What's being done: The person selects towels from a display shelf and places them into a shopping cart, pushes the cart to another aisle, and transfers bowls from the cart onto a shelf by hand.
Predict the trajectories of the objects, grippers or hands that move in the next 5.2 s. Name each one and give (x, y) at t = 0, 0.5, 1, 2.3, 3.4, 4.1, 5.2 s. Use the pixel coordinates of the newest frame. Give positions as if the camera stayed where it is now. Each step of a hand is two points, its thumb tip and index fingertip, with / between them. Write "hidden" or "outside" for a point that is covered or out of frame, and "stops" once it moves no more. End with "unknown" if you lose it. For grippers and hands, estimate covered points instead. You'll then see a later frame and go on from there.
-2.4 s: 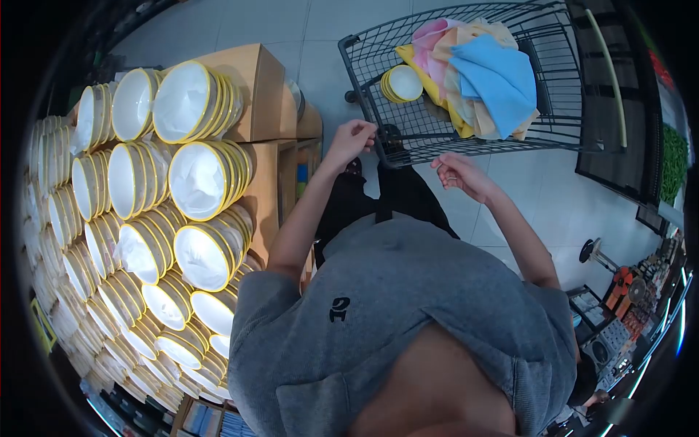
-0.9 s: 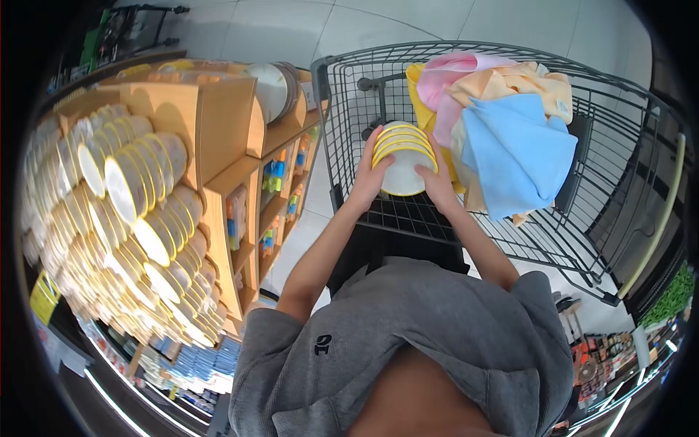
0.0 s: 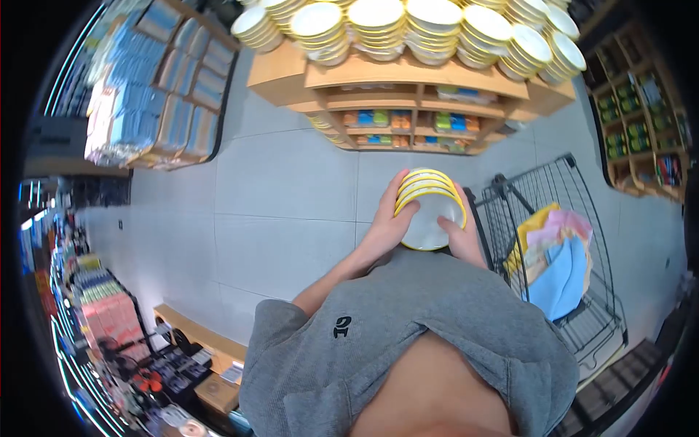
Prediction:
stack of yellow-rimmed white bowls: (429, 211) (305, 149) (250, 60) (258, 40) stops
left hand: (416, 204)/(409, 172) (297, 150)/(289, 141) (246, 58)/(251, 59) (255, 35)/(268, 43) (253, 29)/(269, 38) (246, 27)/(267, 39) (241, 29)/(265, 40)
right hand: (440, 221)/(451, 185) (324, 153)/(328, 131) (261, 62)/(275, 54) (261, 38)/(282, 41) (275, 23)/(282, 38) (282, 26)/(285, 39) (280, 34)/(285, 45)

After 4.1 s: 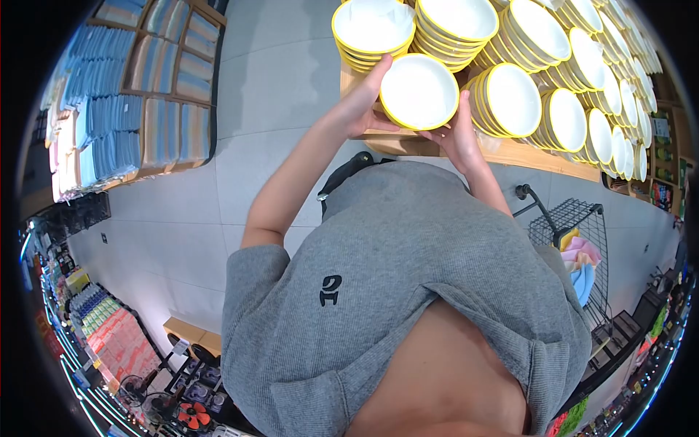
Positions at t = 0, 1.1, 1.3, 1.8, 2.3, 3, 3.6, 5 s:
left hand: (387, 55)/(398, 75) (378, 58)/(398, 77) (347, 83)/(372, 95) (220, 135)/(235, 129) (257, 43)/(273, 42) (314, 28)/(340, 5) (322, 38)/(359, 7) (323, 27)/outside
right hand: (467, 90)/(436, 91) (464, 106)/(435, 101) (425, 138)/(411, 143) (324, 111)/(317, 116) (345, 68)/(346, 68) (335, 57)/(364, 66) (338, 54)/(370, 68) (326, 50)/(373, 52)

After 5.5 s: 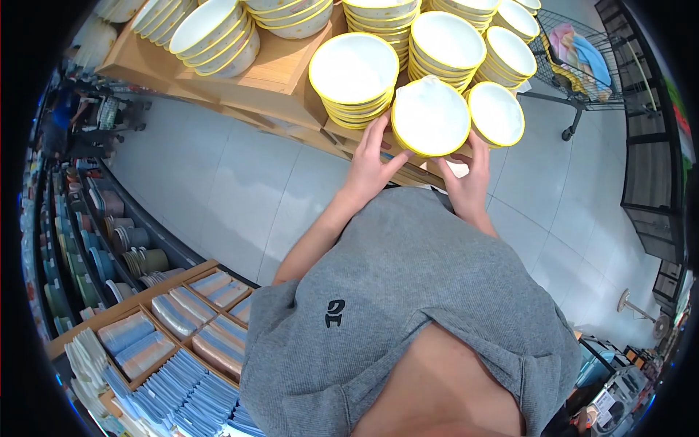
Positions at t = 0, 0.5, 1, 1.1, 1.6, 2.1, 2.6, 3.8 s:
left hand: (411, 152)/(388, 110) (410, 159)/(389, 117) (403, 151)/(388, 118) (403, 151)/(388, 118) (394, 147)/(386, 121) (413, 160)/(388, 117) (415, 155)/(390, 114) (403, 138)/(387, 104)
right hand: (438, 158)/(466, 126) (432, 161)/(465, 128) (434, 162)/(465, 130) (435, 162)/(465, 130) (437, 162)/(464, 131) (433, 161)/(454, 138) (428, 160)/(453, 134) (436, 157)/(461, 127)

